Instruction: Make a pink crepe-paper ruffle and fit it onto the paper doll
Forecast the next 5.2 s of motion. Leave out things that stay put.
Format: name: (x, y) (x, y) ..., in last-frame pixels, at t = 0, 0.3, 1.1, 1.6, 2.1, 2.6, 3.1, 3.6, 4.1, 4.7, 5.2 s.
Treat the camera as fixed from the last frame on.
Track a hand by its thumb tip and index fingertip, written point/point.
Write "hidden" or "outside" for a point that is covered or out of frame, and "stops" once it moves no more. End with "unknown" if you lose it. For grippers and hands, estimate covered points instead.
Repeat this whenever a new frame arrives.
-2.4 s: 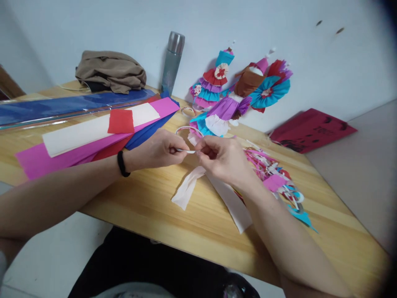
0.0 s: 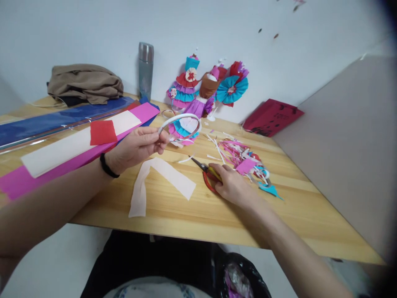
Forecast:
thin white tape roll: (180, 127) (221, 118) (262, 133) (205, 121) (184, 126) (190, 137) (175, 153) (170, 147) (177, 159) stops
pale pink crepe-paper strip: (157, 164) (157, 164) (157, 164) (157, 164) (157, 164) (160, 166) (206, 181) (201, 178) (217, 182) (209, 187) (212, 189)
red and yellow handled scissors: (208, 173) (252, 189) (273, 177) (230, 177) (227, 179) (222, 183) stops
left hand: (162, 135)/(163, 140) (202, 124)/(203, 130) (249, 138)/(246, 140) (187, 129)/(189, 133) (167, 136)/(170, 139) (172, 146)/(171, 149) (173, 150)/(171, 159) (170, 151)/(165, 160) (178, 160)/(174, 170) (180, 166)/(176, 175) (175, 165)/(173, 175)
right hand: (221, 182)/(210, 167) (246, 192)/(233, 176) (268, 161)/(249, 164) (225, 181)/(223, 170) unknown

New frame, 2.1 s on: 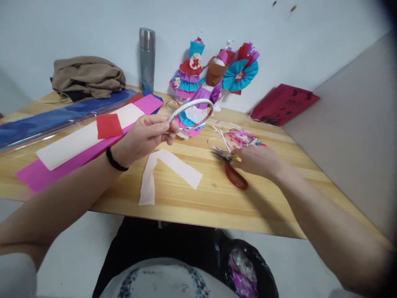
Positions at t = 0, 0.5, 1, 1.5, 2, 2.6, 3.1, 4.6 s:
thin white tape roll: (192, 114) (197, 126) (182, 143) (176, 137) (184, 149) (183, 151) (185, 149) (182, 145)
pale pink crepe-paper strip: (163, 155) (167, 157) (213, 171) (209, 167) (224, 170) (216, 176) (218, 178) (204, 167)
left hand: (174, 125)/(177, 129) (179, 135)/(179, 139) (180, 140)/(178, 149) (177, 141)/(172, 150) (185, 151)/(181, 160) (187, 156)/(183, 165) (183, 155)/(180, 165) (181, 150)/(184, 155)

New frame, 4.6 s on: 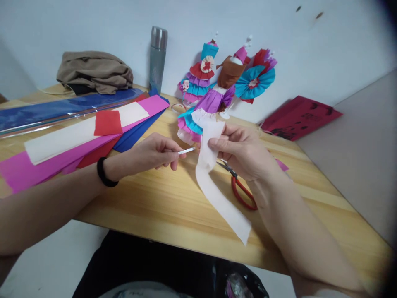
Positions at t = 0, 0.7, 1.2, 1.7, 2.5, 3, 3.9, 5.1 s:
thin white tape roll: (184, 151) (184, 152) (183, 153) (182, 153) (182, 148) (182, 148) (177, 137) (172, 130)
pale pink crepe-paper strip: (208, 180) (205, 174) (208, 185) (208, 181) (225, 185) (214, 173) (201, 181) (232, 171)
left hand: (182, 157)/(185, 163) (182, 158)/(185, 163) (180, 158)/(178, 170) (179, 157)/(176, 170) (178, 154)/(181, 158) (182, 153)/(175, 164) (175, 146)/(171, 155) (171, 138)/(171, 143)
right hand: (207, 143)/(208, 141) (217, 131)/(222, 126) (190, 167)/(201, 169) (207, 151)/(210, 154) (236, 163)/(230, 148) (226, 217)/(224, 225) (214, 191)/(202, 171) (236, 164)/(233, 146)

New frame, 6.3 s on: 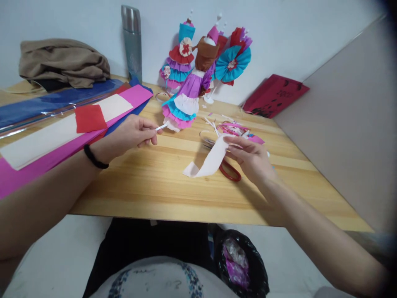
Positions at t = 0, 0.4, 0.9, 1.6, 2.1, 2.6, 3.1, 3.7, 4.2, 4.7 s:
thin white tape roll: (160, 127) (160, 129) (160, 130) (168, 132) (170, 135) (168, 133) (168, 136) (166, 136) (165, 135) (164, 134)
pale pink crepe-paper strip: (213, 159) (212, 156) (198, 165) (193, 161) (192, 153) (188, 157) (187, 158) (184, 158) (181, 156) (180, 157)
left hand: (157, 136)/(156, 143) (161, 135)/(158, 144) (161, 138)/(160, 144) (163, 131)/(167, 139) (167, 137)/(167, 146) (165, 141)/(169, 149) (165, 143)/(168, 153) (166, 145)/(167, 155) (163, 143)/(161, 151) (160, 142)/(156, 151)
right hand: (227, 148)/(225, 140) (226, 147)/(222, 138) (194, 176)/(190, 183) (170, 156)/(182, 157) (174, 142)/(186, 147) (171, 144)/(177, 151) stops

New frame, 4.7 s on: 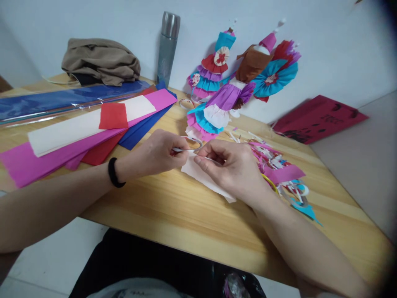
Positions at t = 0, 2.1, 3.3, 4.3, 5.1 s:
thin white tape roll: (189, 145) (190, 147) (189, 143) (206, 123) (196, 135)
pale pink crepe-paper strip: (203, 175) (205, 175) (201, 167) (208, 150) (205, 165)
left hand: (183, 153)/(177, 162) (190, 156)/(184, 163) (188, 152)/(180, 163) (199, 142)/(197, 158) (192, 140)/(200, 139)
right hand: (197, 158)/(200, 165) (195, 155)/(197, 158) (198, 154)/(204, 158) (207, 139)/(208, 141) (199, 150)/(202, 152)

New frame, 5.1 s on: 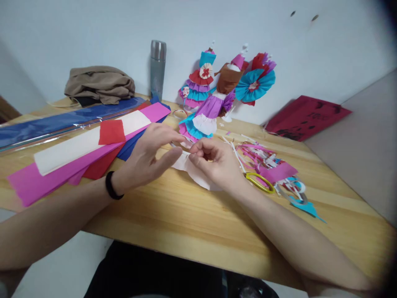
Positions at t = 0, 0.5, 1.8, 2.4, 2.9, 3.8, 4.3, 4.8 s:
thin white tape roll: (185, 144) (182, 151) (180, 148) (180, 155) (174, 148) (179, 149) (180, 148) (182, 153)
pale pink crepe-paper strip: (196, 171) (191, 165) (195, 162) (197, 175) (192, 162) (195, 169) (195, 167) (194, 171)
left hand: (180, 150)/(188, 148) (183, 159)/(179, 168) (185, 158)/(185, 168) (184, 162)/(180, 171) (182, 153)/(178, 162) (184, 159)/(181, 170) (185, 161)/(182, 172) (186, 165)/(181, 171)
right hand: (190, 157)/(192, 159) (189, 160)/(187, 158) (188, 160)/(195, 159) (179, 164)/(190, 162) (187, 159)/(189, 153) (186, 162)/(188, 167) (188, 161)/(188, 156) (185, 170)/(187, 173)

